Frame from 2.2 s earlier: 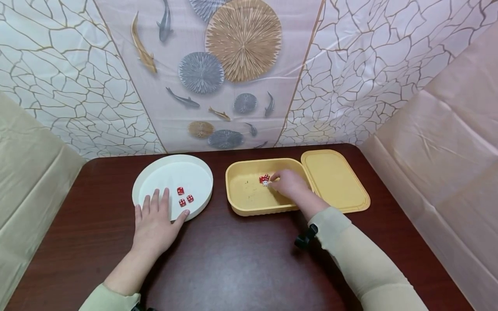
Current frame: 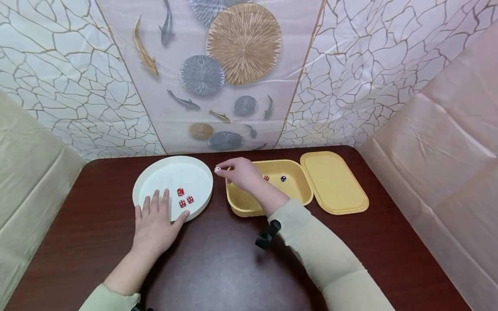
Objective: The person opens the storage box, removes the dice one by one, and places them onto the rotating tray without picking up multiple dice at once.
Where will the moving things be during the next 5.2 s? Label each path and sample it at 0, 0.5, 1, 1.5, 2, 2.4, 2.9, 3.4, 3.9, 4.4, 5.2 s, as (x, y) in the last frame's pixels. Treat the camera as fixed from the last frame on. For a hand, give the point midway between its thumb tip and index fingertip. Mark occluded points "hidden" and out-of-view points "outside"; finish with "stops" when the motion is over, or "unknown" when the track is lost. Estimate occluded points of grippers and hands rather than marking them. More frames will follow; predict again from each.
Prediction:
small white die: (217, 169) (198, 177) (190, 188) stops
right hand: (222, 170) (204, 178) (196, 188) (197, 189) (194, 186) (198, 176) (239, 168) (279, 171) (283, 174) (290, 181) (291, 178)

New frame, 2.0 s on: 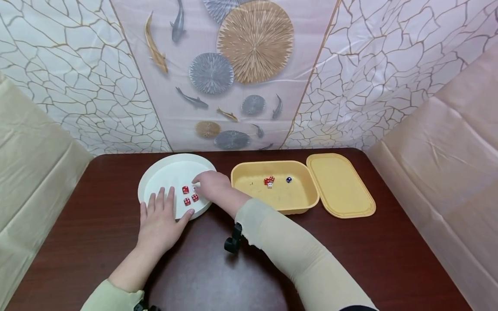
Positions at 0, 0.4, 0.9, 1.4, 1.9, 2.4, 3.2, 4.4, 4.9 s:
blue die: (289, 180) (289, 180) (289, 180) (289, 180) (289, 180) (289, 179) (288, 178) (251, 166) (215, 169)
right hand: (200, 185) (204, 175) (246, 168) (286, 172) (290, 176) (297, 183) (297, 180) (253, 167) (220, 171)

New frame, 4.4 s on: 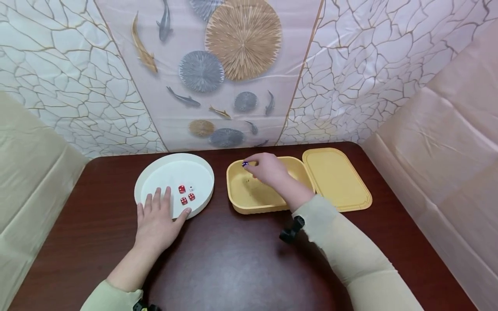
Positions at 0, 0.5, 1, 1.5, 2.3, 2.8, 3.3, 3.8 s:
blue die: (245, 163) (209, 167) (199, 184) (198, 194) stops
right hand: (248, 165) (214, 169) (205, 186) (208, 195) (202, 184) (223, 176) (258, 176) (271, 180)

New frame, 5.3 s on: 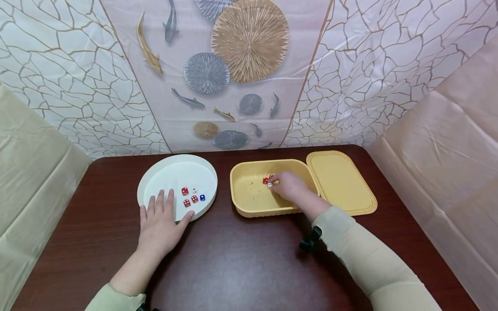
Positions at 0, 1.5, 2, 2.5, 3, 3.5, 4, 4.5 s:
small white die: (270, 184) (224, 174) (204, 177) (202, 185) (201, 188) stops
right hand: (274, 185) (228, 174) (210, 178) (209, 186) (210, 188) (208, 186) (205, 178) (217, 174)

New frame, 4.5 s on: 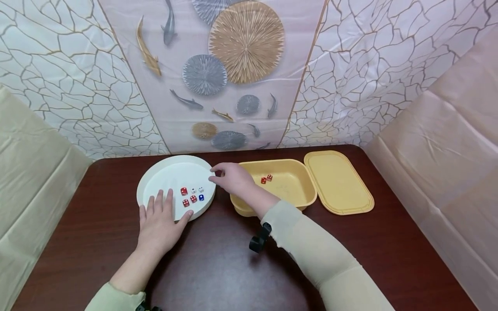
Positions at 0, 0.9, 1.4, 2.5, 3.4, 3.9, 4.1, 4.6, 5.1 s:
red die with white pips: (269, 178) (269, 178) (269, 178) (269, 176) (265, 172) (238, 167) (221, 167) (200, 173) (201, 180)
right hand: (216, 174) (271, 173) (275, 174) (273, 177) (269, 171) (242, 167) (226, 168) (205, 173) (209, 181)

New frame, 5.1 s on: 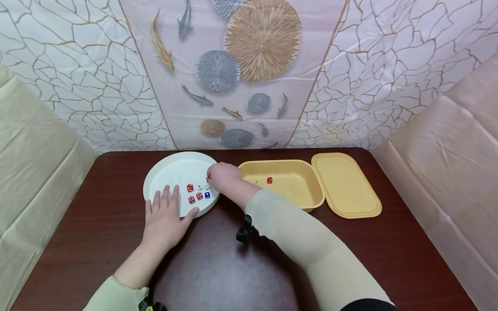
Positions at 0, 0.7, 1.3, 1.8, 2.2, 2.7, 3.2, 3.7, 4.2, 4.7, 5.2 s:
translucent red die: (269, 180) (269, 180) (269, 180) (269, 180) (269, 180) (269, 180) (270, 179) (269, 178) (267, 177) (256, 166) (232, 164)
right hand: (216, 179) (216, 179) (216, 171) (256, 168) (276, 170) (276, 176) (274, 179) (273, 179) (271, 178) (259, 167) (237, 165)

